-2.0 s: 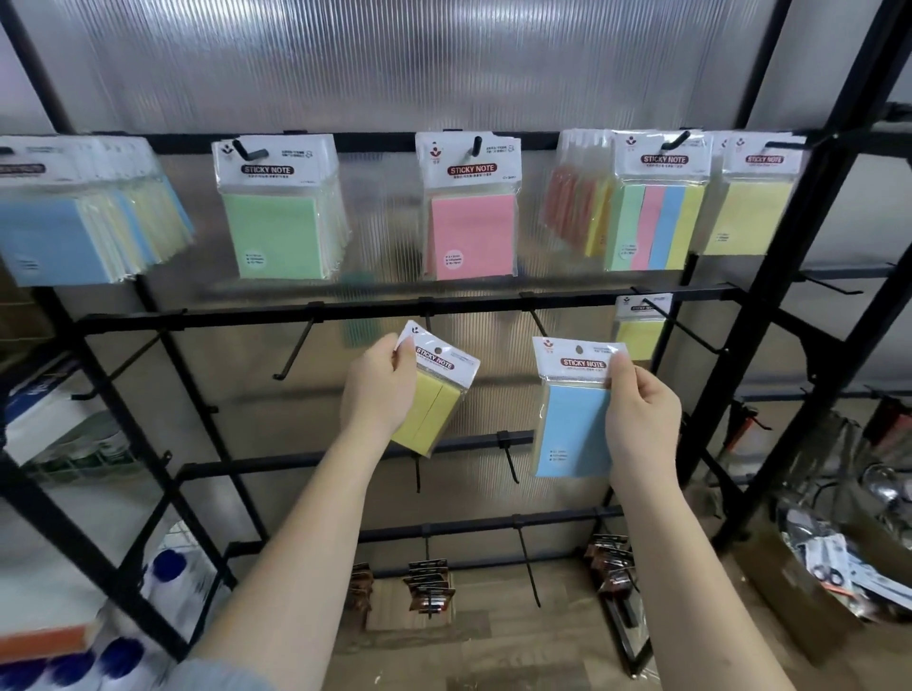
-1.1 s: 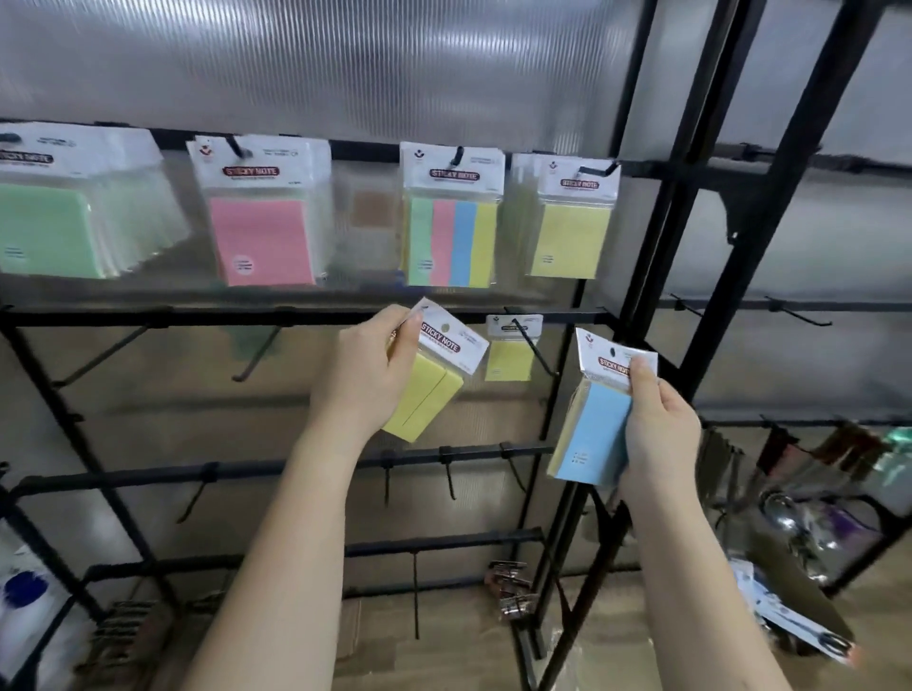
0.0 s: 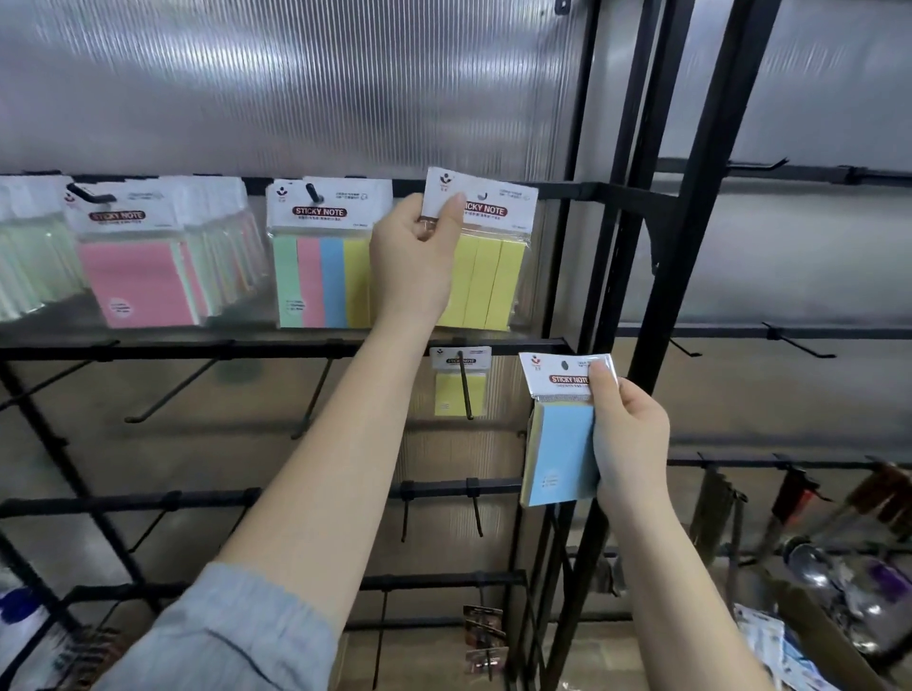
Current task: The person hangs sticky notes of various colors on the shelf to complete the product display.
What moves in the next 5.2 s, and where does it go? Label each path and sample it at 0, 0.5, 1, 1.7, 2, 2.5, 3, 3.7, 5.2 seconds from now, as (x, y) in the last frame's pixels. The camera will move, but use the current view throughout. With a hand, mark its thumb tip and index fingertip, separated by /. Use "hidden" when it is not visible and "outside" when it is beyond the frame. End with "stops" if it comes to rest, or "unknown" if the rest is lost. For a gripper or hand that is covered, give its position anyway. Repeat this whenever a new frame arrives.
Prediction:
blue sticky note pack: (564, 430) (563, 419) (564, 412) (538, 439) (438, 435) (95, 436) outside outside outside
left hand: (457, 196)/(464, 218) (463, 200)/(466, 235) (470, 198)/(449, 203) (297, 296)/(309, 291) (177, 361)/(199, 363) outside outside outside outside
right hand: (598, 364)/(569, 391) (597, 356)/(569, 376) (596, 348)/(569, 371) (563, 374)/(544, 394) (469, 367)/(447, 402) (122, 363)/(111, 422) outside outside outside

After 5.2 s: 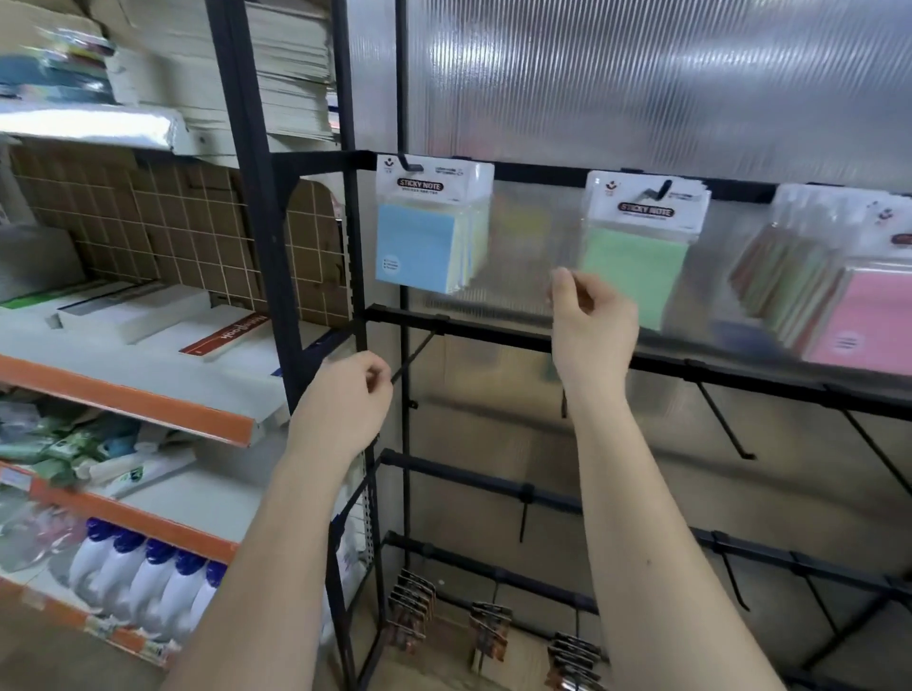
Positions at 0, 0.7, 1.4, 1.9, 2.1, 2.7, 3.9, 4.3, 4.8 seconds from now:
left hand: (383, 372)/(393, 370) (679, 441)/(687, 444) outside outside outside outside outside outside outside
right hand: (565, 268)/(547, 277) outside outside outside outside outside outside outside outside

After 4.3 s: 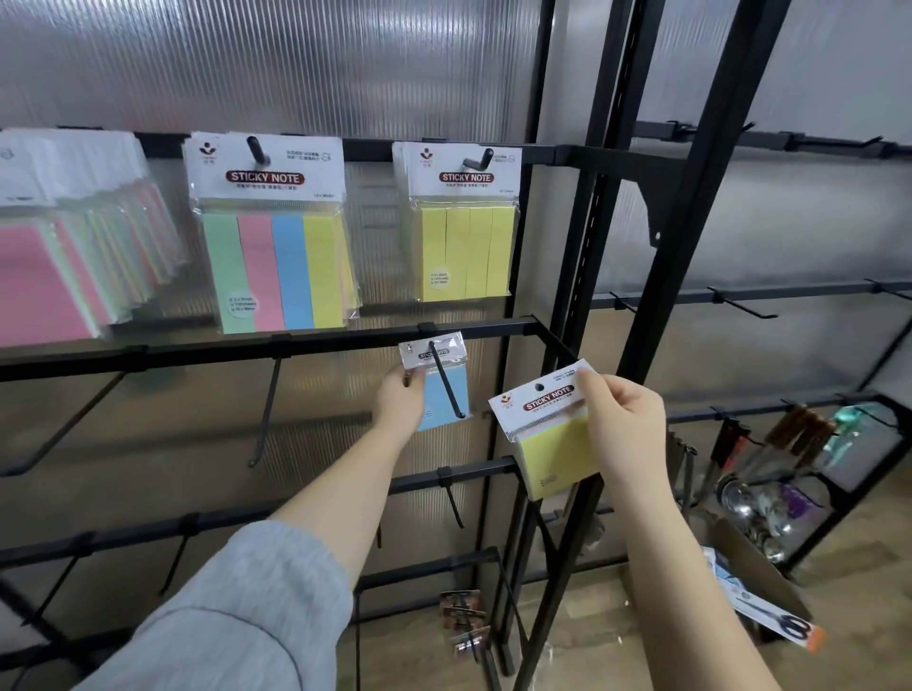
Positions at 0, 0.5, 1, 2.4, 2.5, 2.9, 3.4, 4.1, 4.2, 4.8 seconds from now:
plain yellow sticky note pack: (551, 430) (616, 433) (630, 429) (480, 231) (476, 231) (470, 234) (470, 234) hidden hidden hidden
blue sticky note pack: (437, 382) (459, 445) (471, 478) (349, 447) (348, 451) (270, 490) outside hidden hidden outside
left hand: (422, 365)/(425, 374) (426, 408)/(433, 440) (432, 418)/(436, 465) (326, 386)/(324, 419) (322, 392)/(324, 424) (223, 421)/(250, 446) outside unknown
right hand: (584, 365)/(573, 403) (666, 358)/(622, 399) (663, 358)/(646, 395) (505, 163)/(503, 186) (501, 160)/(505, 175) (494, 223)/(521, 210) (194, 452)/(208, 413) outside outside outside

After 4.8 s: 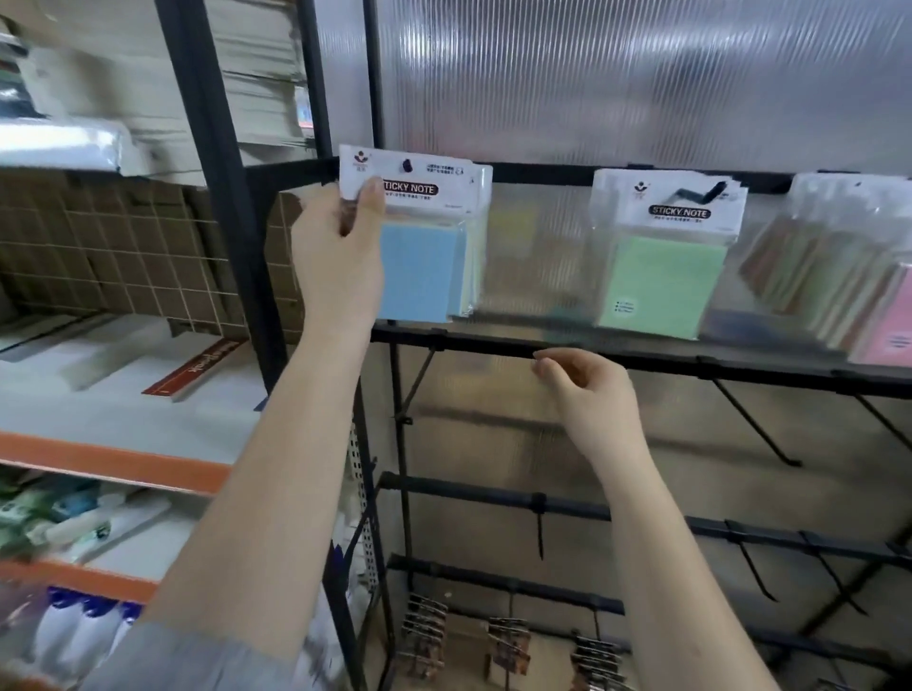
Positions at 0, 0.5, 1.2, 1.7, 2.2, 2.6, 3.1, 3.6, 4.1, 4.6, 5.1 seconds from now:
left hand: (373, 176)/(386, 188) (393, 186)/(385, 190) (355, 270)/(369, 257) (384, 212)/(405, 223) (399, 201)/(421, 187) (405, 174)/(410, 178) (404, 176)/(402, 174) (418, 190)/(391, 205) (404, 179)/(408, 174) (364, 187)/(396, 177) (352, 197)/(380, 190)
right hand: (543, 358)/(531, 352) (526, 336)/(518, 328) (421, 232)/(441, 209) (418, 234)/(436, 210) (448, 262)/(483, 234) (435, 266)/(469, 245) (438, 259)/(472, 235) (437, 254)/(471, 234) (441, 255)/(478, 225) (426, 254)/(463, 215) (446, 266)/(463, 205)

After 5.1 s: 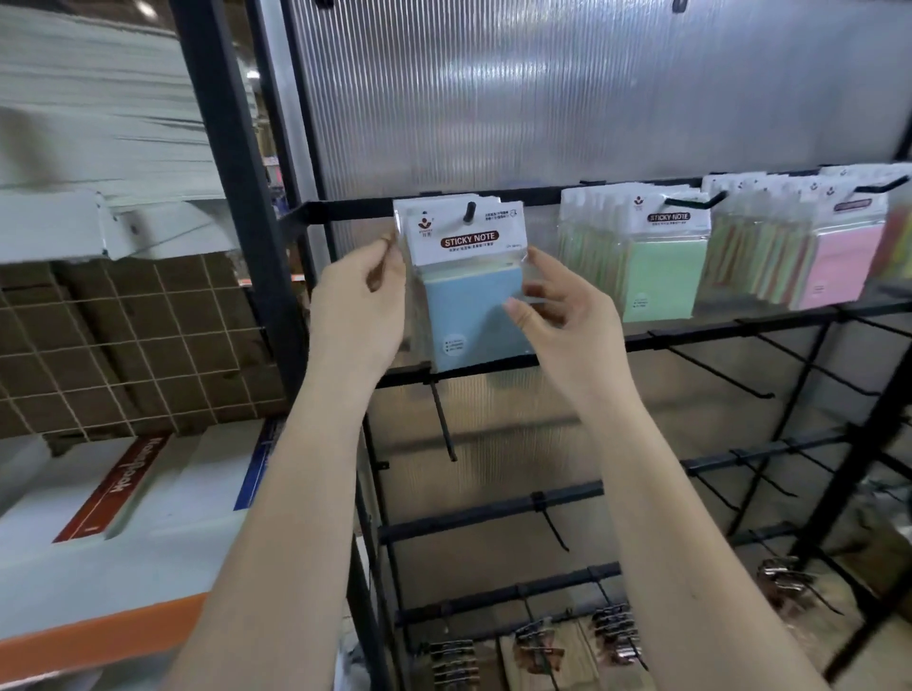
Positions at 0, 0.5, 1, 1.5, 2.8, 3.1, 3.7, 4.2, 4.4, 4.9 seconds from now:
left hand: (396, 245)/(415, 233) (478, 270)/(480, 268) (594, 274)/(598, 267) (580, 258)/(581, 250) (583, 174)/(600, 187) (595, 185)/(589, 180) (608, 199)/(614, 192) (619, 194)/(609, 191) (619, 181)/(605, 180) (730, 136)/(732, 139)
right hand: (504, 297)/(518, 237) (684, 320)/(682, 300) (681, 248)/(690, 223) (675, 261)/(686, 228) (714, 255)/(729, 230) (711, 254)/(726, 229) (712, 256)/(715, 233) (714, 255)/(723, 219) (715, 254)/(731, 219) (791, 270)/(786, 263)

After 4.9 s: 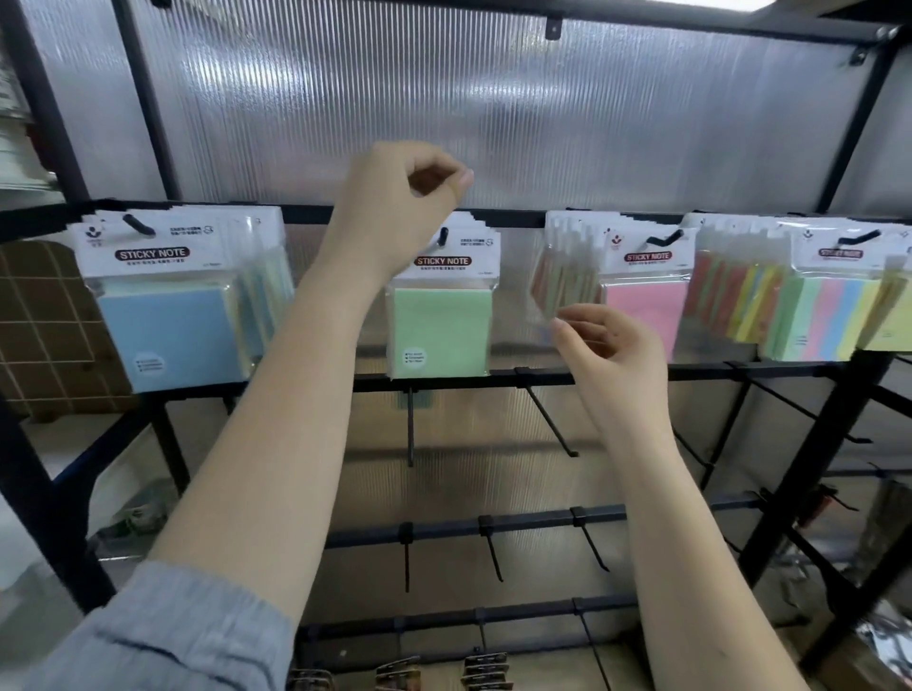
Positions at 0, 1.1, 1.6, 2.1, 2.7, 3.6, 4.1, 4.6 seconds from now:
left hand: (464, 169)/(473, 172) (603, 208)/(594, 211) (620, 221)/(620, 220) (586, 200)/(576, 188) (594, 213)/(589, 214) (867, 221)/(845, 223) (890, 371)/(892, 389) (844, 252)/(811, 234)
right hand: (556, 320)/(556, 311) (658, 276)/(674, 263) (670, 271)/(665, 266) (694, 274)/(691, 269) (694, 274)/(686, 274) outside outside outside

